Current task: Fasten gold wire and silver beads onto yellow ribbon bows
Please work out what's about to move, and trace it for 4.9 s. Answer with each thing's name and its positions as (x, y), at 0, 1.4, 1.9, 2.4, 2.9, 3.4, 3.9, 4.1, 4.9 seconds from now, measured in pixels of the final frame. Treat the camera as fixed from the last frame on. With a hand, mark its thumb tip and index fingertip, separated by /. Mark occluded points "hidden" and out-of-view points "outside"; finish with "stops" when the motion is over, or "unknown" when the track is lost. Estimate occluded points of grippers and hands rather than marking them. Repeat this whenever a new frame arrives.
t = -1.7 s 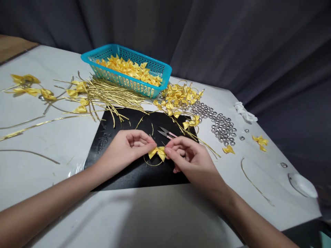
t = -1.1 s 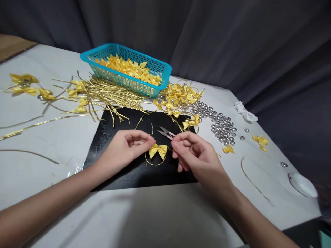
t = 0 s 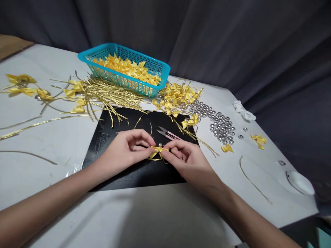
yellow ribbon bow with gold wire loop and silver bead: (158, 152) (159, 155) (159, 155) (158, 158) (159, 158) (157, 159) (157, 153) (156, 152) (157, 147)
left hand: (158, 151)/(153, 148) (160, 155)/(154, 160) (162, 155)/(154, 159) (164, 159)/(155, 162) (163, 162)/(158, 163) (164, 157)/(155, 163) (159, 153)/(152, 158) (157, 151)/(152, 155) (153, 147)/(153, 151)
right hand: (160, 151)/(163, 154) (162, 151)/(166, 159) (163, 149)/(163, 153) (163, 153)/(165, 160) (162, 153)/(166, 160) (163, 154)/(165, 161) (199, 130)/(190, 132) (213, 132)/(205, 139) (196, 147)/(187, 148)

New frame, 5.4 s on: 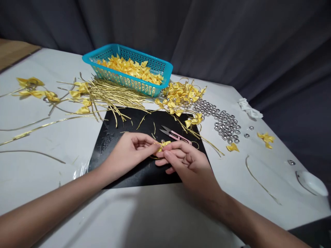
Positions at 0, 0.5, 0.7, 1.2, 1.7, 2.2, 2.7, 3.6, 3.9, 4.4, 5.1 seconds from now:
yellow ribbon bow with gold wire loop and silver bead: (163, 146) (164, 144) (165, 142) (166, 142) (168, 143) (161, 139) (162, 142) (170, 163) (171, 166) (169, 157) (165, 148)
left hand: (163, 146)/(162, 151) (164, 144)/(162, 149) (165, 146)/(163, 149) (163, 146)/(165, 146) (168, 144)/(167, 149) (163, 137)/(158, 142) (163, 140)/(160, 144) (169, 158)/(165, 169) (170, 162)/(165, 171) (170, 154)/(165, 162) (166, 146)/(163, 152)
right hand: (163, 150)/(163, 151) (161, 145)/(163, 150) (161, 146)/(164, 151) (164, 145)/(166, 150) (163, 146)/(166, 151) (165, 146)/(166, 146) (168, 144)/(167, 143) (169, 150)/(167, 154) (167, 148)/(170, 153) (170, 141)/(175, 146) (179, 148)/(173, 151)

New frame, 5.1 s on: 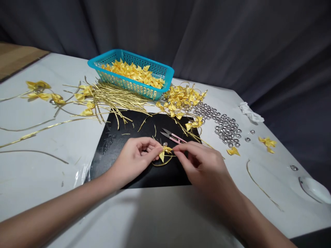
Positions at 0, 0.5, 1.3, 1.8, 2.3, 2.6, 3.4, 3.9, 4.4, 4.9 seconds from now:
yellow ribbon bow with gold wire loop and silver bead: (165, 151) (164, 149) (167, 163) (165, 158) (161, 152) (160, 151) (164, 152) (164, 150) (165, 160) (167, 157)
left hand: (166, 148)/(163, 154) (164, 146)/(162, 152) (165, 160)/(162, 167) (165, 153)/(162, 159) (165, 147)/(161, 152) (164, 147)/(160, 153) (166, 150)/(164, 154) (165, 150)/(163, 153) (167, 155)/(166, 158) (168, 151)/(168, 155)
right hand: (179, 151)/(173, 154) (179, 155)/(168, 156) (174, 154)/(166, 155) (177, 149)/(167, 146) (170, 157)/(162, 152) (173, 158)/(159, 156) (162, 152)/(164, 158) (161, 153)/(163, 158) (165, 149)/(165, 149) (169, 144)/(170, 148)

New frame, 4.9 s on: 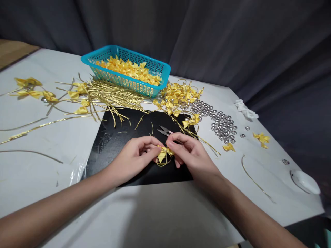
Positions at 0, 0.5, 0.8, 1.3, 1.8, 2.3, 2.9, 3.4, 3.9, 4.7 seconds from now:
left hand: (165, 148)/(166, 152) (166, 149)/(165, 155) (169, 153)/(166, 155) (167, 150)/(165, 149) (166, 151)/(163, 146) (166, 148)/(164, 144) (164, 149)/(162, 144) (163, 150)/(162, 146) (163, 153)/(163, 149) (168, 154)/(168, 149)
right hand: (166, 141)/(167, 145) (162, 144)/(164, 148) (162, 143)/(162, 147) (162, 145)/(165, 146) (164, 143)/(164, 147) (163, 143)/(163, 146) (165, 142)/(166, 147) (178, 132)/(179, 135) (194, 124)/(194, 128) (205, 120)/(206, 126)

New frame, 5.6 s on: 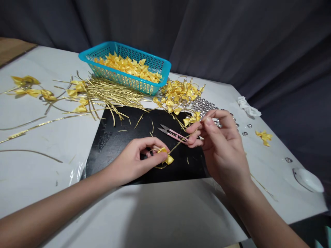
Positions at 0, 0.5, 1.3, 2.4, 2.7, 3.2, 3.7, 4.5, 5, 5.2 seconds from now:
yellow ribbon bow with gold wire loop and silver bead: (166, 156) (165, 160) (168, 161) (168, 163) (169, 163) (170, 167) (171, 165) (166, 172) (164, 181) (165, 179)
left hand: (169, 154)/(169, 156) (170, 156)/(166, 162) (171, 160)/(170, 161) (167, 162)/(171, 159) (169, 162)/(169, 163) (166, 162)/(171, 159) (167, 162)/(169, 158) (171, 167)/(166, 173) (171, 179)/(172, 183) (172, 181)/(174, 183)
right hand: (205, 118)/(205, 122) (208, 115)/(209, 121) (209, 116)/(211, 120) (211, 114)/(214, 119) (209, 114)/(212, 119) (207, 115)/(208, 121) (207, 114)/(209, 119) (200, 117)/(201, 122) (177, 127)/(179, 131) (176, 129)/(177, 133)

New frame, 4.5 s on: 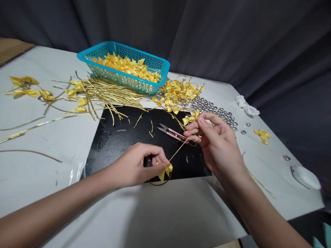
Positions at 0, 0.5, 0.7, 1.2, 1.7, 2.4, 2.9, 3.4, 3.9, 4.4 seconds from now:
yellow ribbon bow with gold wire loop and silver bead: (165, 170) (164, 179) (164, 178) (163, 169) (166, 165) (163, 161) stops
pink thread snips: (173, 134) (173, 134) (173, 134) (172, 131) (191, 126) (183, 136) (179, 151) (178, 153) (174, 151) (172, 152)
left hand: (170, 166)/(166, 172) (171, 178)/(171, 181) (171, 179)/(173, 181) (172, 167)/(172, 169) (170, 158)/(169, 154) (167, 157)/(170, 149) (167, 157)/(169, 146) (166, 156)/(169, 146) (167, 157)/(170, 145) (167, 156)/(170, 143)
right hand: (198, 116)/(200, 121) (176, 127)/(178, 131) (175, 128)/(176, 132) (181, 133)/(181, 136) (189, 118)/(188, 132) (187, 139)/(192, 155) (182, 156)/(201, 163) (180, 157)/(197, 163) (176, 156)/(190, 164) (175, 157)/(188, 164)

